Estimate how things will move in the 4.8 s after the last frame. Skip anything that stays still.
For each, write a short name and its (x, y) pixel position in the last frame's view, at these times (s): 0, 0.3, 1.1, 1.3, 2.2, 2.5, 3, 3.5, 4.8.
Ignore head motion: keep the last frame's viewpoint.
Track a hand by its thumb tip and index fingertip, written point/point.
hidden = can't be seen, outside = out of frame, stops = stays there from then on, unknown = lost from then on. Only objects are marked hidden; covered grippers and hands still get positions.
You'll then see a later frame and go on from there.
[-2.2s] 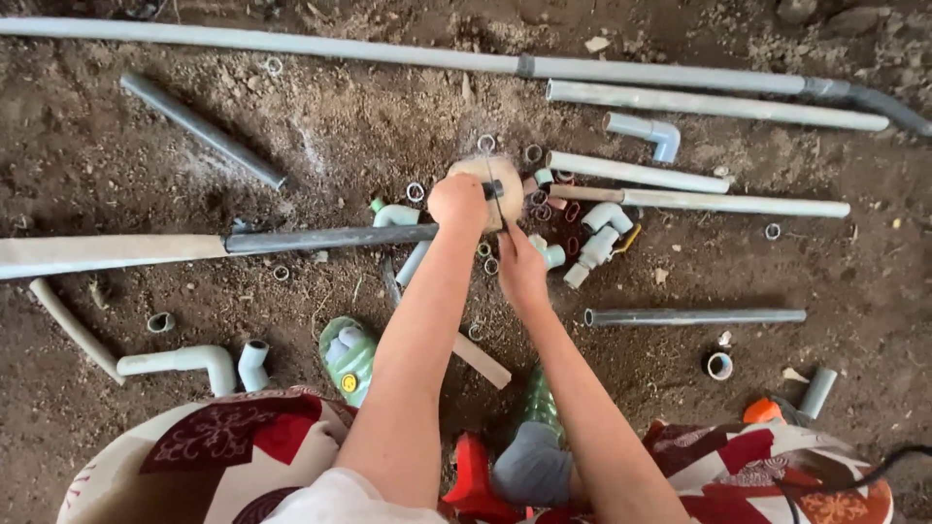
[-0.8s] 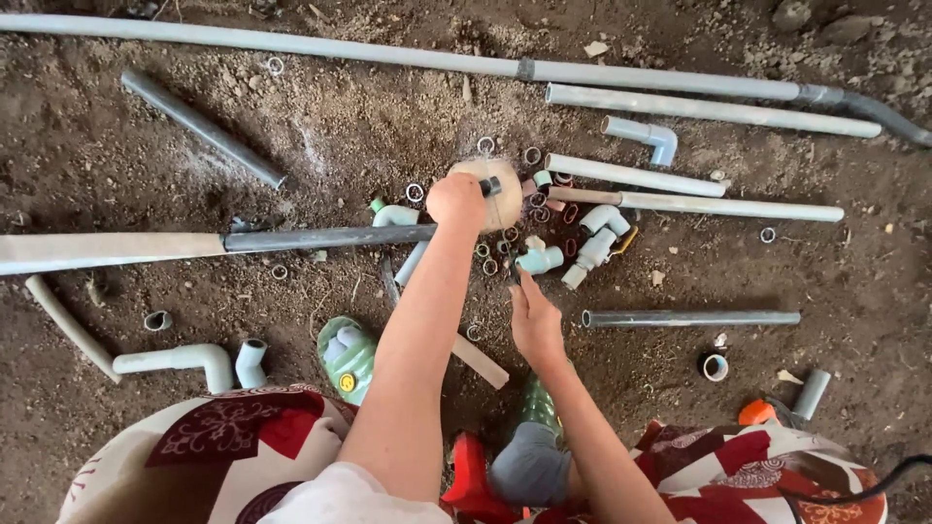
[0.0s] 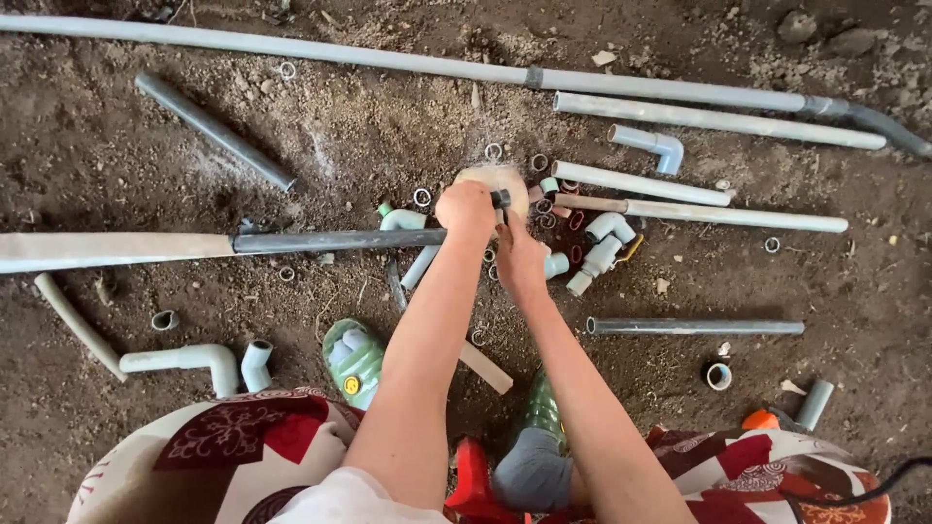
short black pipe piece with grey collar: (495, 198) (497, 198) (497, 202) (495, 195) (485, 191) (484, 189) (483, 184) stops
thin hacksaw blade: (502, 201) (502, 202) (504, 193) (501, 196) (496, 208) (511, 237) (511, 232) (509, 234) (501, 213)
left hand: (475, 201)/(466, 201) (476, 202)/(467, 201) (478, 206)/(466, 201) (476, 201)/(465, 205) (469, 192)/(462, 204) (467, 194)/(454, 185) (485, 192)/(475, 180) stops
right hand: (504, 230)/(506, 207) (504, 228)/(510, 207) (504, 229)/(509, 211) (504, 222)/(508, 205) (502, 250)/(506, 225) (521, 296)/(524, 274) (531, 287)/(526, 272) (530, 303)/(527, 281) (510, 262)/(512, 241)

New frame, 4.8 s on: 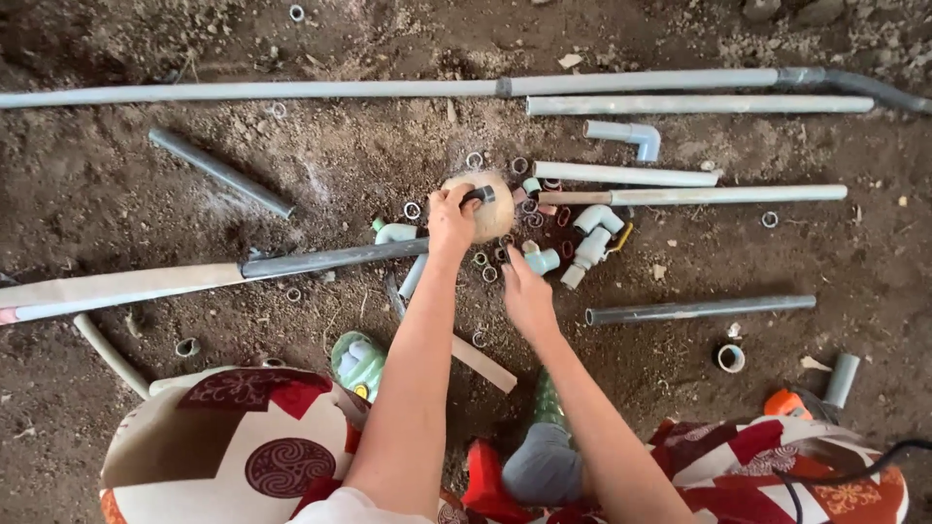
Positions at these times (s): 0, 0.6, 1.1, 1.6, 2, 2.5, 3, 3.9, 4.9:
thin hacksaw blade: (497, 220) (499, 219) (493, 203) (495, 208) (501, 234) (496, 210) (493, 200) (495, 206) (502, 222)
right hand: (509, 266)/(510, 246) (512, 264)/(512, 243) (499, 242)/(504, 220) (506, 246)/(507, 220) (519, 278)/(517, 258) (507, 245)/(509, 220) (506, 238)/(510, 208) (508, 242)/(513, 213) (513, 254)/(517, 234)

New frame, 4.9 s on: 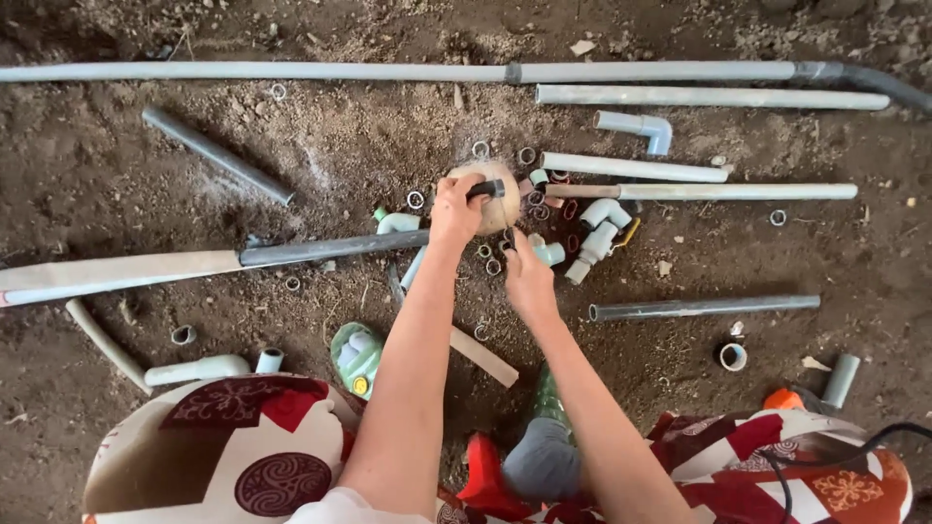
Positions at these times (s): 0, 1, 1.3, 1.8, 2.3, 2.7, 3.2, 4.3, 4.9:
right hand: (513, 246)/(518, 225) (517, 259)/(519, 239) (510, 229)/(513, 206) (513, 251)/(514, 230) (511, 247)/(514, 225) (508, 231)/(508, 209) (514, 274)/(516, 251) (500, 229)/(508, 215) (515, 235)/(514, 217)

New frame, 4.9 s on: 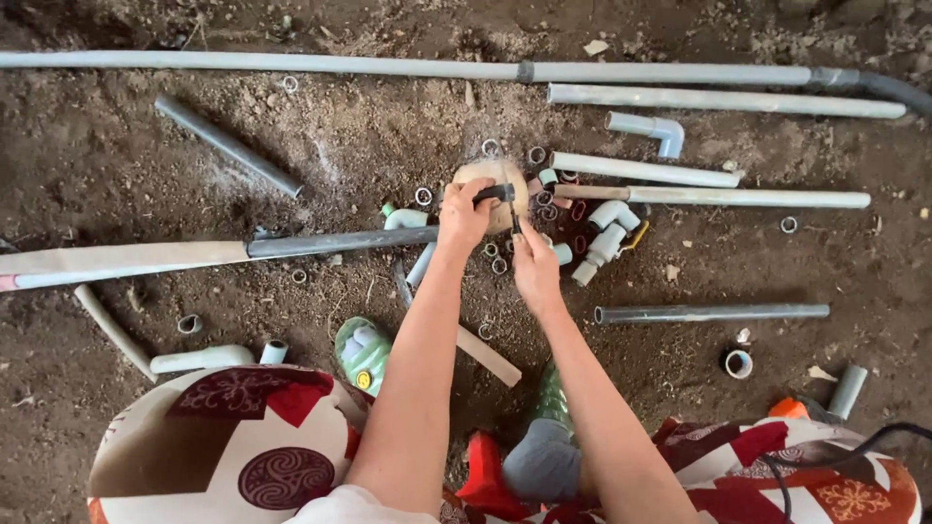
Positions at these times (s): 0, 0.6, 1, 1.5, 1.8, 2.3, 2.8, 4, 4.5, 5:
thin hacksaw blade: (511, 201) (512, 220) (507, 193) (511, 228) (508, 191) (512, 228) (505, 195) (510, 217) (509, 202) (510, 226)
right hand: (526, 238)/(524, 220) (520, 267)/(523, 246) (520, 231)/(522, 207) (524, 277)/(524, 255) (518, 223)/(519, 204) (525, 273)/(526, 250) (513, 230)/(520, 202) (520, 262)/(521, 242) (515, 237)/(521, 212) (517, 274)/(520, 252)

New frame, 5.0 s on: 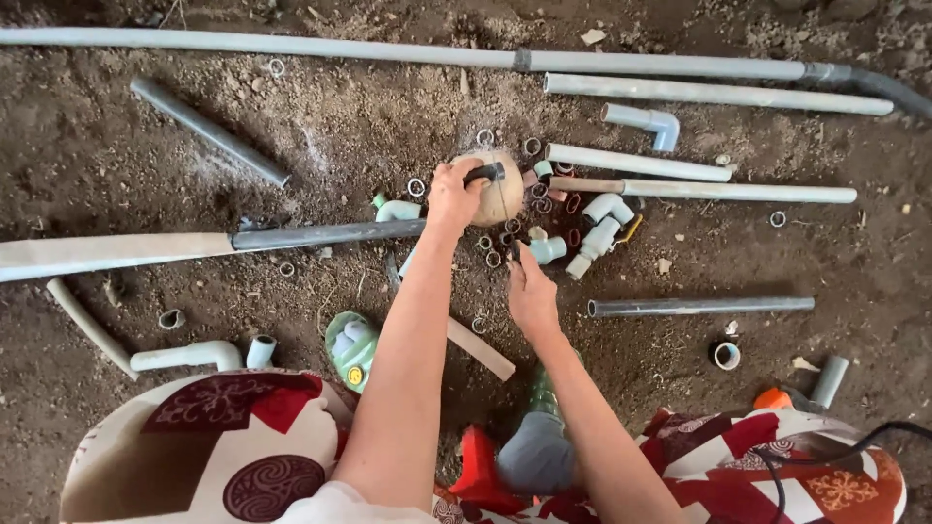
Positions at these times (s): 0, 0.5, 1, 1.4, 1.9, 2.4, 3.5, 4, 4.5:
thin hacksaw blade: (508, 218) (506, 185) (509, 203) (505, 193) (504, 190) (511, 224) (503, 187) (509, 222) (505, 204)
right hand: (515, 266)/(517, 245) (507, 216)/(511, 200) (511, 246)/(521, 228) (503, 223)/(510, 201) (508, 225)/(516, 209) (518, 273)/(524, 254) (505, 211)/(511, 193) (512, 268)/(519, 250) (510, 244)/(515, 226)

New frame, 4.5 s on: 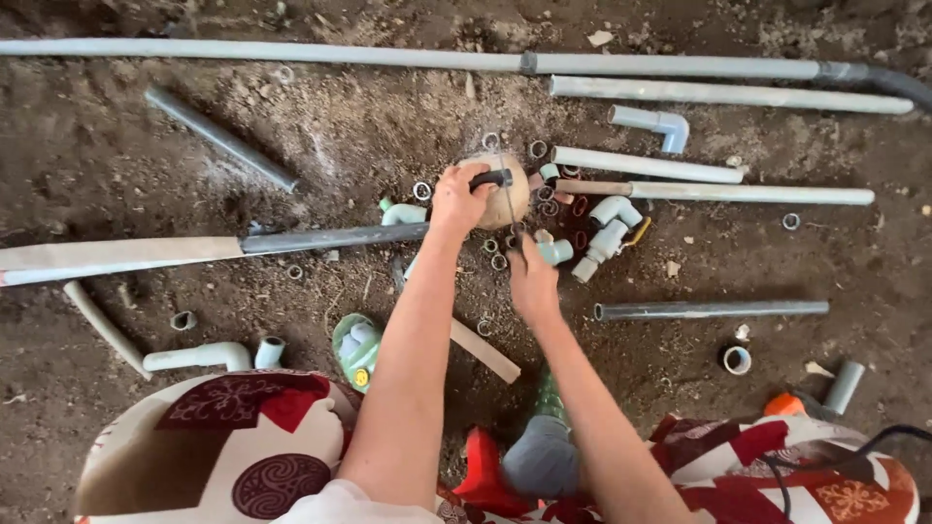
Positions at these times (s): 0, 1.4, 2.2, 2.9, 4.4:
short black pipe piece with grey collar: (491, 178) (507, 180) (601, 205) (588, 188) (581, 172)
thin hacksaw blade: (511, 210) (627, 232) (665, 294) (627, 272) (655, 286)
left hand: (489, 185)/(485, 169) (509, 190)/(499, 174) (628, 236)/(610, 173) (623, 217)/(595, 157) (617, 201)/(580, 145)
right hand: (516, 250)/(522, 231) (633, 353)/(629, 314) (677, 431)/(663, 369) (647, 400)/(631, 348) (676, 405)/(660, 348)

